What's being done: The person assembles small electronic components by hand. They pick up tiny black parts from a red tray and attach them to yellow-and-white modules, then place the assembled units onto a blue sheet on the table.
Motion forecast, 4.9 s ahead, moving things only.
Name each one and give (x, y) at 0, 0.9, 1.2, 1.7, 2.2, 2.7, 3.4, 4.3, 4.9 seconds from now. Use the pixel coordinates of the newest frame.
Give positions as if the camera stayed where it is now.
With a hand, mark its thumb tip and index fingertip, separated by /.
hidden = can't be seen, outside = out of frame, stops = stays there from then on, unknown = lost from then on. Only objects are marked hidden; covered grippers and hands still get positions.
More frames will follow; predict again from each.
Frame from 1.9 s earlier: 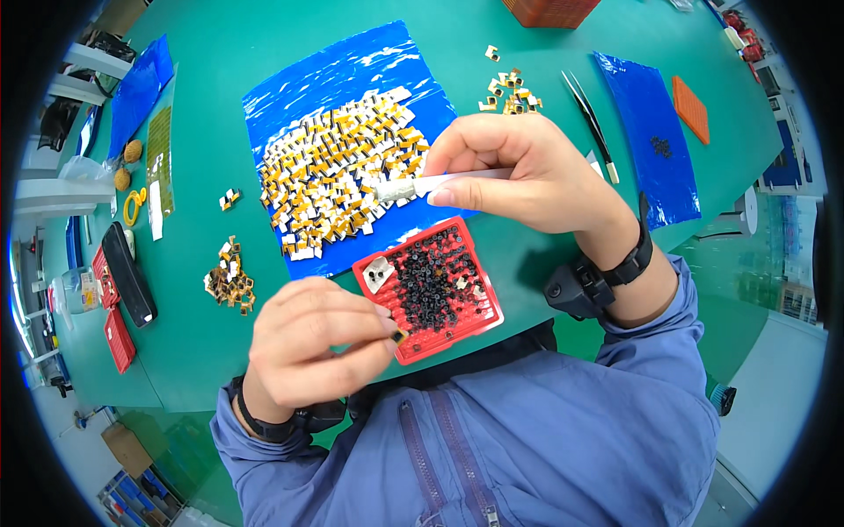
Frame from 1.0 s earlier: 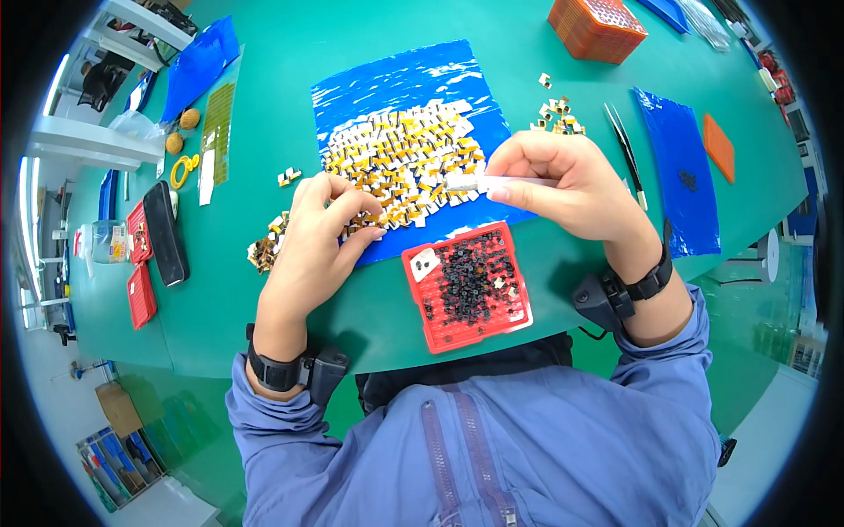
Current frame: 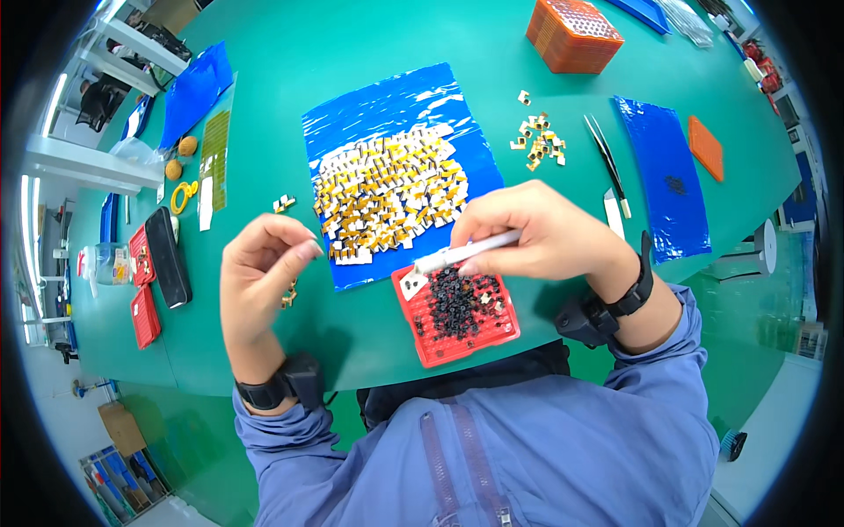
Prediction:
white pen-shaped tool: (467, 250) (450, 277) (454, 279) (455, 281) (466, 282) (479, 248) (476, 230) stops
yellow-and-white module: (318, 241) (405, 284) (412, 290) (415, 296) (418, 301) (431, 308) (437, 318) (439, 329) (439, 329)
left hand: (310, 246)/(306, 238) (395, 294)/(385, 284) (396, 300)/(385, 288) unknown
right hand: (468, 270)/(462, 248) (455, 286)/(453, 278) (461, 284)/(462, 275) (464, 271)/(461, 274) (467, 291)/(464, 284) (479, 266)/(482, 250) (473, 244)/(478, 226) stops

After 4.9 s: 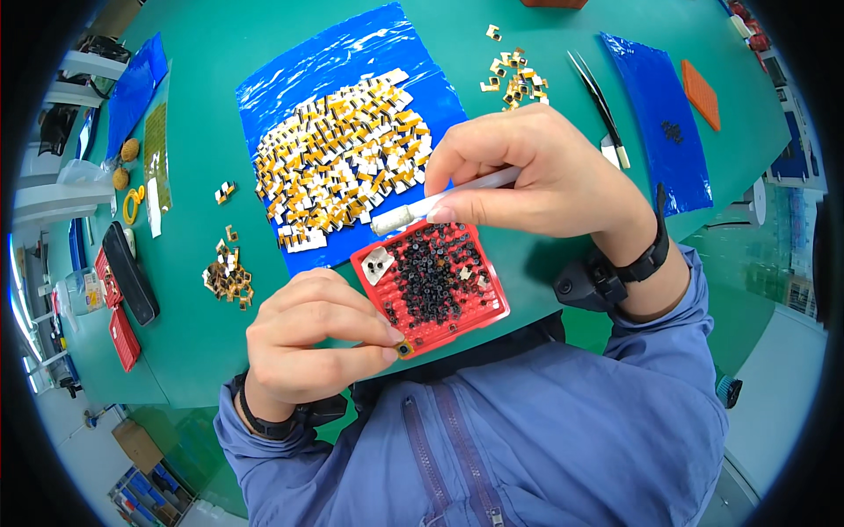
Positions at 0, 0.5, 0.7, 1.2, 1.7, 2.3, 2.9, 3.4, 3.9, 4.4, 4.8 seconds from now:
white pen-shaped tool: (443, 200) (442, 201) (441, 202) (443, 202) (420, 304) (528, 57) (550, 51) (531, 55) (440, 230) (427, 250) (437, 262)
yellow-and-white module: (404, 348) (404, 352) (404, 353) (405, 357) (407, 295) hidden hidden hidden (544, 63) stops
yellow-and-white module: hidden hidden hidden hidden hidden hidden hidden hidden (350, 246) (361, 278) (374, 300)
left hand: (391, 364)/(390, 355) (392, 366)/(388, 360) (391, 368)/(390, 361) (392, 371)/(391, 364) (386, 300)/(383, 290) (367, 265)/(365, 255) (212, 214)/(204, 202) (233, 215)/(228, 213) (332, 250)/(344, 244) (347, 280)/(343, 275) (361, 299)/(356, 291)
right hand: (441, 216)/(445, 196) (440, 216)/(444, 196) (441, 216)/(445, 196) (441, 217)/(445, 196) (435, 315)/(422, 286) (533, 69)/(532, 67) (553, 60)/(558, 56) (514, 72)/(523, 72) (442, 244)/(441, 235) (424, 252)/(427, 251) (436, 274)/(443, 263)

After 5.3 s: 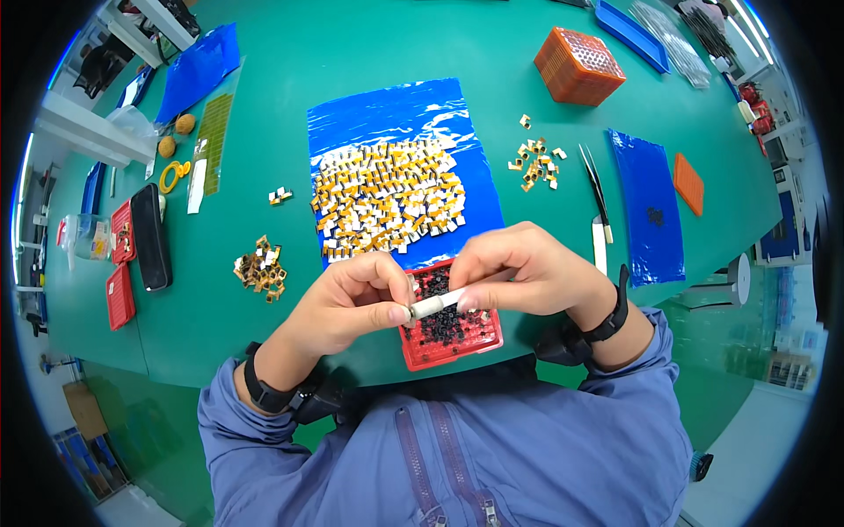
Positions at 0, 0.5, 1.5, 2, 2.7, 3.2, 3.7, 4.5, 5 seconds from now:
white pen-shaped tool: (460, 294) (461, 292) (475, 265) (473, 245) (469, 247) (469, 248) (468, 250) (475, 246) (478, 245)
yellow-and-white module: (410, 314) (411, 312) (421, 335) (423, 353) (423, 361) (424, 362) (425, 359) (370, 253) hidden
left hand: (403, 315)/(397, 306) (405, 312)/(398, 304) (413, 334)/(406, 330) (409, 359)/(410, 353) (410, 367)/(409, 367) (407, 371)/(411, 369) (407, 372)/(415, 365) (358, 257)/(354, 251) (282, 229)/(273, 212)
right hand: (462, 302)/(461, 295) (463, 303)/(459, 295) (474, 284)/(477, 267) (466, 257)/(473, 248) (468, 262)/(470, 248) (465, 263)/(469, 248) (466, 264)/(470, 250) (472, 259)/(474, 245) (474, 256)/(481, 244)

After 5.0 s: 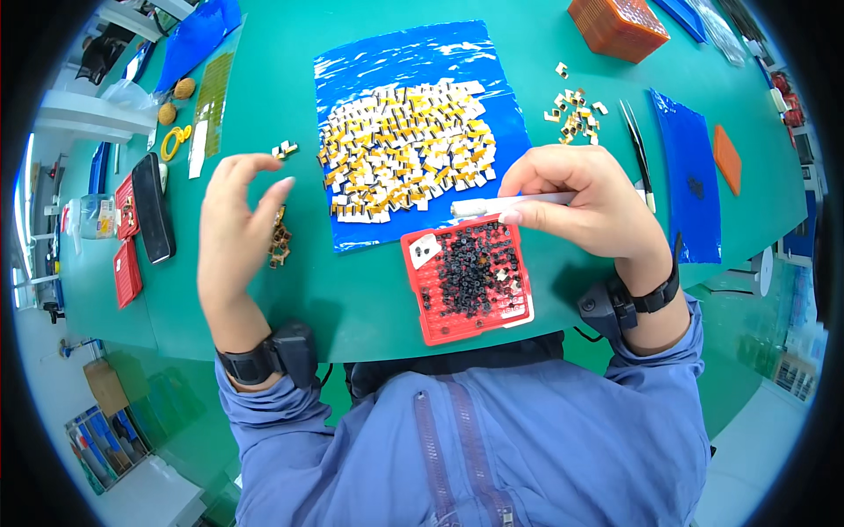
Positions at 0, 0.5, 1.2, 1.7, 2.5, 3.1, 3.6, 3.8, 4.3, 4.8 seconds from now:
white pen-shaped tool: (512, 203) (513, 201) (515, 204) (503, 235) (480, 248) (487, 246) (489, 250) (490, 252) (479, 259) (508, 212)
yellow-and-white module: hidden hidden (258, 193) (333, 207) (416, 262) (422, 262) (425, 268) (424, 272) (416, 278) (438, 301)
left hand: (286, 186)/(276, 168) (271, 207)/(262, 201) (254, 185)/(253, 182) (322, 191)/(322, 192) (404, 261)/(402, 249) (408, 262)/(408, 255) (414, 264)/(412, 264) (413, 268)/(411, 268) (411, 269)/(397, 266) (430, 302)/(422, 289)
right hand: (506, 215)/(514, 201) (508, 210)/(517, 202) (507, 215)/(517, 204) (497, 249)/(502, 230) (483, 252)/(478, 251) (488, 258)/(484, 251) (490, 259)/(488, 253) (490, 264)/(488, 254) (482, 261)/(478, 253) (507, 229)/(514, 210)

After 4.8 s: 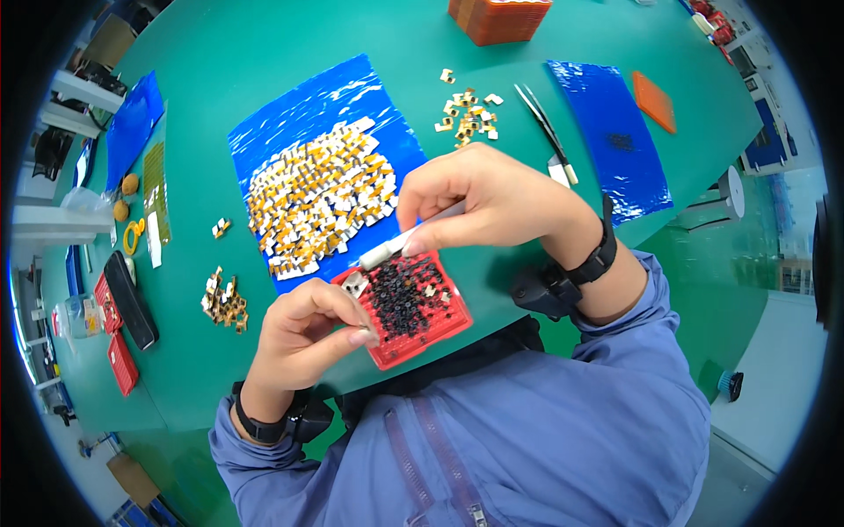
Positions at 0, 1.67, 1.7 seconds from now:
yellow-and-white module: (371, 331) (345, 334) (348, 339)
left hand: (365, 333)/(353, 324) (339, 342)/(335, 347) (341, 346)/(338, 352)

